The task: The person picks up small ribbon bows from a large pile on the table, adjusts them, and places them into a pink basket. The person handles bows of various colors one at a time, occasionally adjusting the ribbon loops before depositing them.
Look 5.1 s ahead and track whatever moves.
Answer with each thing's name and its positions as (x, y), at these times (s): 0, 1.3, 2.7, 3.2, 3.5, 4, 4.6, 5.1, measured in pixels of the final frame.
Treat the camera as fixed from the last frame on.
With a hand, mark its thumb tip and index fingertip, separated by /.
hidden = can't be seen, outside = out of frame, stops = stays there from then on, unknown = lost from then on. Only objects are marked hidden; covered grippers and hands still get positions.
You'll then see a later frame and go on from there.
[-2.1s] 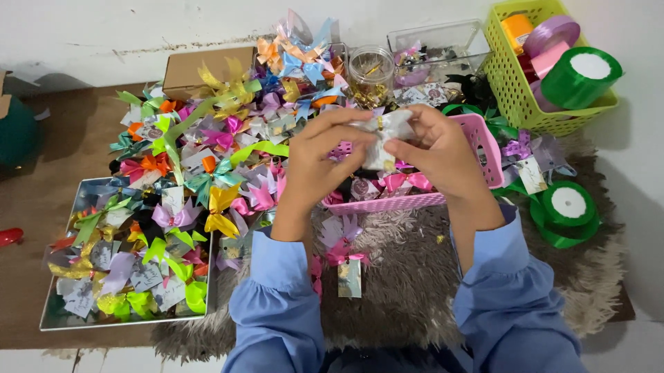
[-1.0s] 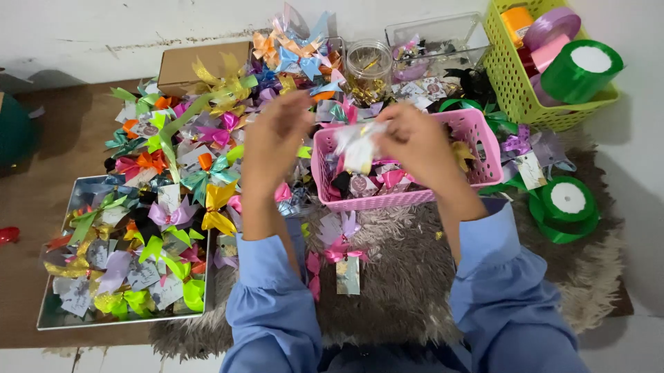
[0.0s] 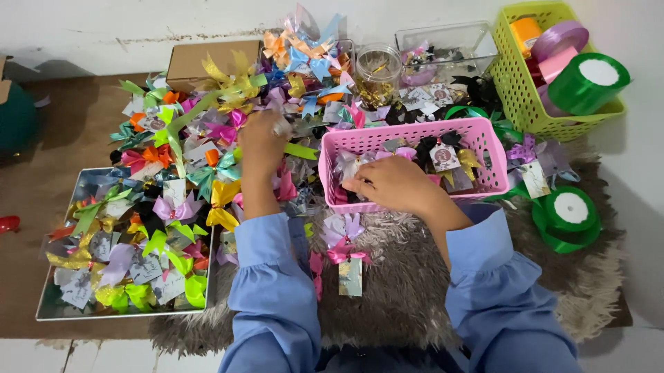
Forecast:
small grey-green card: (280, 127) (545, 126) (545, 153) stops
white bow with grey-green card: hidden hidden (331, 77) (452, 129) (498, 134) (470, 167) (450, 167) (450, 167)
left hand: (284, 135)/(281, 119) (279, 147)/(277, 123) (325, 98)/(319, 96) (400, 141)/(395, 121) (329, 117)/(326, 107) (278, 119)/(271, 117) (270, 137)/(264, 133) (274, 133)/(262, 113)
right hand: (350, 185)/(360, 188) (563, 124)/(559, 130) (432, 123)/(435, 105) (424, 125)/(426, 124) (472, 133)/(477, 135) (435, 144)/(435, 147) (422, 150)/(419, 148) (443, 135)/(439, 128)

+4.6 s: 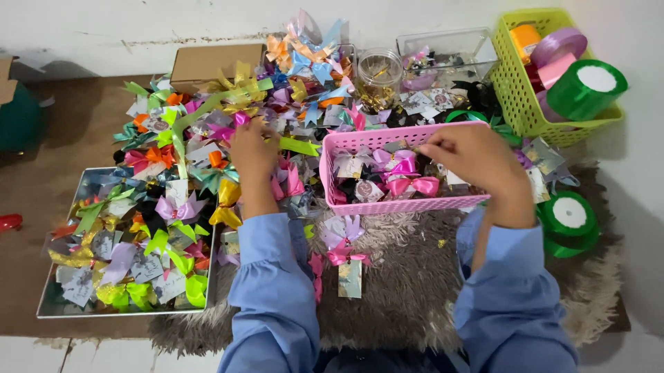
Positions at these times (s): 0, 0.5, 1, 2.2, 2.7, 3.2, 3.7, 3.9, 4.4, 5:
gold bow with small white tag: hidden hidden (297, 74) (352, 164) (351, 169) stops
gold glitter ribbon bow: hidden hidden hidden (300, 141) (300, 138) (350, 143) (374, 112) (374, 112) (364, 116) (379, 138)
white and grey-green printed card: hidden hidden hidden (314, 120) (318, 122) (378, 143) (397, 126) (393, 129) (383, 135) (404, 135)
left hand: (274, 138)/(268, 133) (278, 134)/(267, 114) (300, 100)/(293, 91) (298, 112)/(292, 104) (304, 111)/(297, 104) (370, 132)/(362, 118) (373, 131)/(366, 113) (364, 127)/(362, 112) (351, 110)/(361, 104) (376, 139)/(384, 120)
right hand: (424, 151)/(422, 149) (446, 136)/(442, 129) (427, 141)/(421, 136) (365, 174)/(362, 166) (334, 212)/(345, 199) (387, 147)/(390, 130) (408, 130)/(419, 124) (408, 132)/(419, 126) (391, 138)/(402, 133) (389, 137)/(402, 128)

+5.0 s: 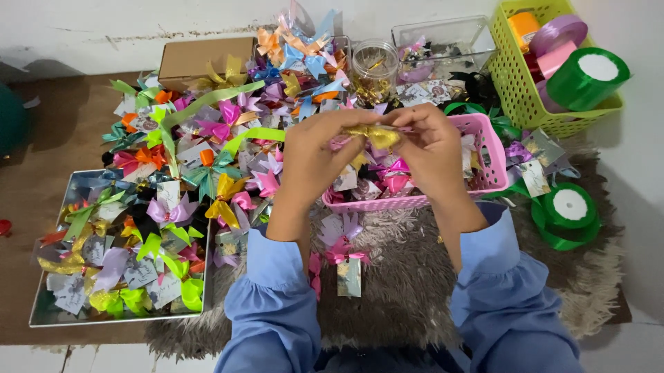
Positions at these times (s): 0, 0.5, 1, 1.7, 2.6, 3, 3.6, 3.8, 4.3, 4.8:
gold glitter ribbon bow: (373, 134) (381, 154) (381, 157) (387, 141) (384, 134) (388, 133) (392, 114) (397, 126) (396, 121) (391, 124)
white and grey-green printed card: (399, 130) (414, 121) (409, 132) (393, 145) (392, 162) (389, 160) (387, 139) (391, 148) stops
left hand: (370, 135)/(378, 115) (395, 165)/(391, 136) (391, 162)/(390, 139) (384, 142)/(381, 124) (390, 149)/(390, 121) (383, 137)/(384, 124) (379, 137)/(378, 114) (381, 147)/(383, 118) (381, 146)/(385, 122) (386, 146)/(390, 121)
right hand: (384, 132)/(397, 122) (426, 112)/(431, 126) (424, 120)/(423, 135) (393, 140)/(404, 138) (400, 138)/(403, 133) (399, 135)/(399, 131) (397, 131)/(416, 88) (410, 119)/(414, 113) (412, 128)/(411, 115) (406, 131)/(404, 116)

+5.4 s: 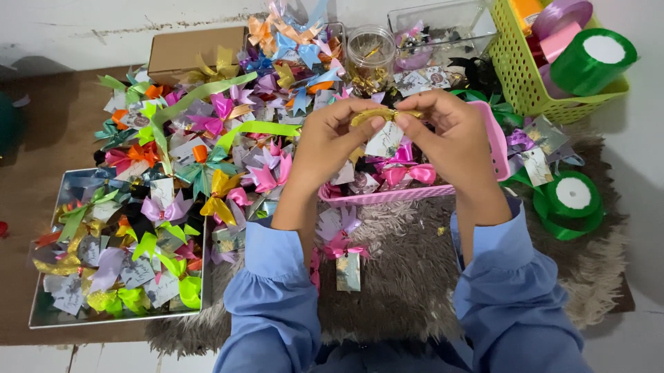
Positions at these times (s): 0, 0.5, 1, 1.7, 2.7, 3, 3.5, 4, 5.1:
gold glitter ribbon bow: (383, 114) (387, 110) (402, 109) (398, 112) (396, 107) (380, 114) (386, 118) (386, 121) (384, 115)
white and grey-green printed card: (385, 140) (381, 137) (383, 138) (378, 142) (380, 134) (375, 146) stops
left hand: (382, 119)/(382, 105) (379, 129)/(374, 94) (380, 135)/(384, 107) (373, 132)/(386, 118) (374, 125)/(384, 107) (394, 125)/(388, 109) (382, 120)/(384, 121) (391, 138)/(392, 121) (385, 119)/(385, 113)
right hand: (397, 124)/(401, 107) (390, 129)/(407, 86) (408, 107)/(404, 113) (400, 109)/(399, 113) (399, 116)/(406, 124) (391, 124)/(389, 124) (406, 124)/(405, 112) (407, 116)/(406, 103) (392, 120)/(392, 110)

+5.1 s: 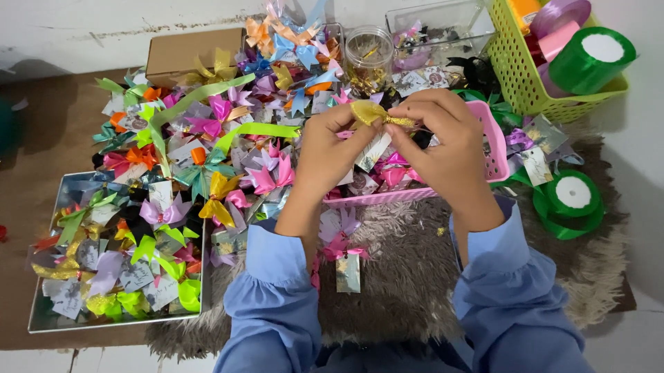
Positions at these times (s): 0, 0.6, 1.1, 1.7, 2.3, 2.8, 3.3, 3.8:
right hand: (389, 121)/(389, 111) (394, 118)/(393, 103) (402, 112)/(397, 116) (398, 119)/(396, 113) (398, 116)/(396, 120) (400, 112)/(401, 127) (378, 122)/(383, 133) (386, 139)/(412, 106)

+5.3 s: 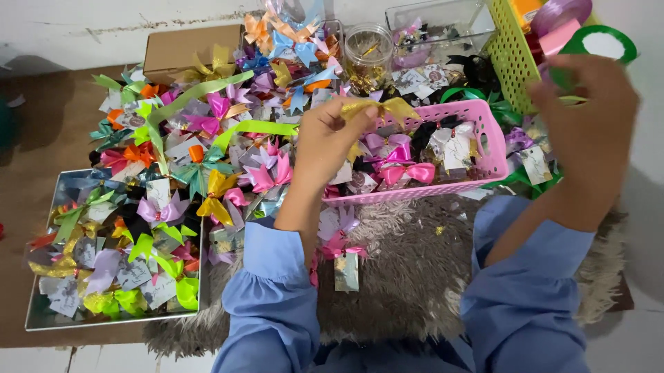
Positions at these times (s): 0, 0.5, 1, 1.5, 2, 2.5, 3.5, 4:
gold glitter ribbon bow: (380, 108) (386, 121) (390, 116) (354, 215) (346, 186) (345, 215) stops
pink plastic basket: (412, 151) (412, 151) (412, 151) (407, 156) (406, 134) (407, 144) stops
pink ribbon bow with tag: hidden hidden hidden hidden (279, 170) (271, 120) (357, 153) (345, 153)
left hand: (374, 110)/(378, 108) (401, 129)/(402, 120) (332, 91)/(335, 87) (242, 164)/(246, 151) (283, 193)/(270, 161) (265, 128)/(266, 115) (353, 148)/(349, 133) (276, 178)/(265, 161)
right hand: (535, 83)/(550, 65) (410, 131)/(405, 118) (408, 120)/(410, 113) (369, 218)/(373, 212) (356, 190)/(360, 184) (373, 182)/(385, 172) (388, 175)/(397, 165) (371, 188)/(372, 175)

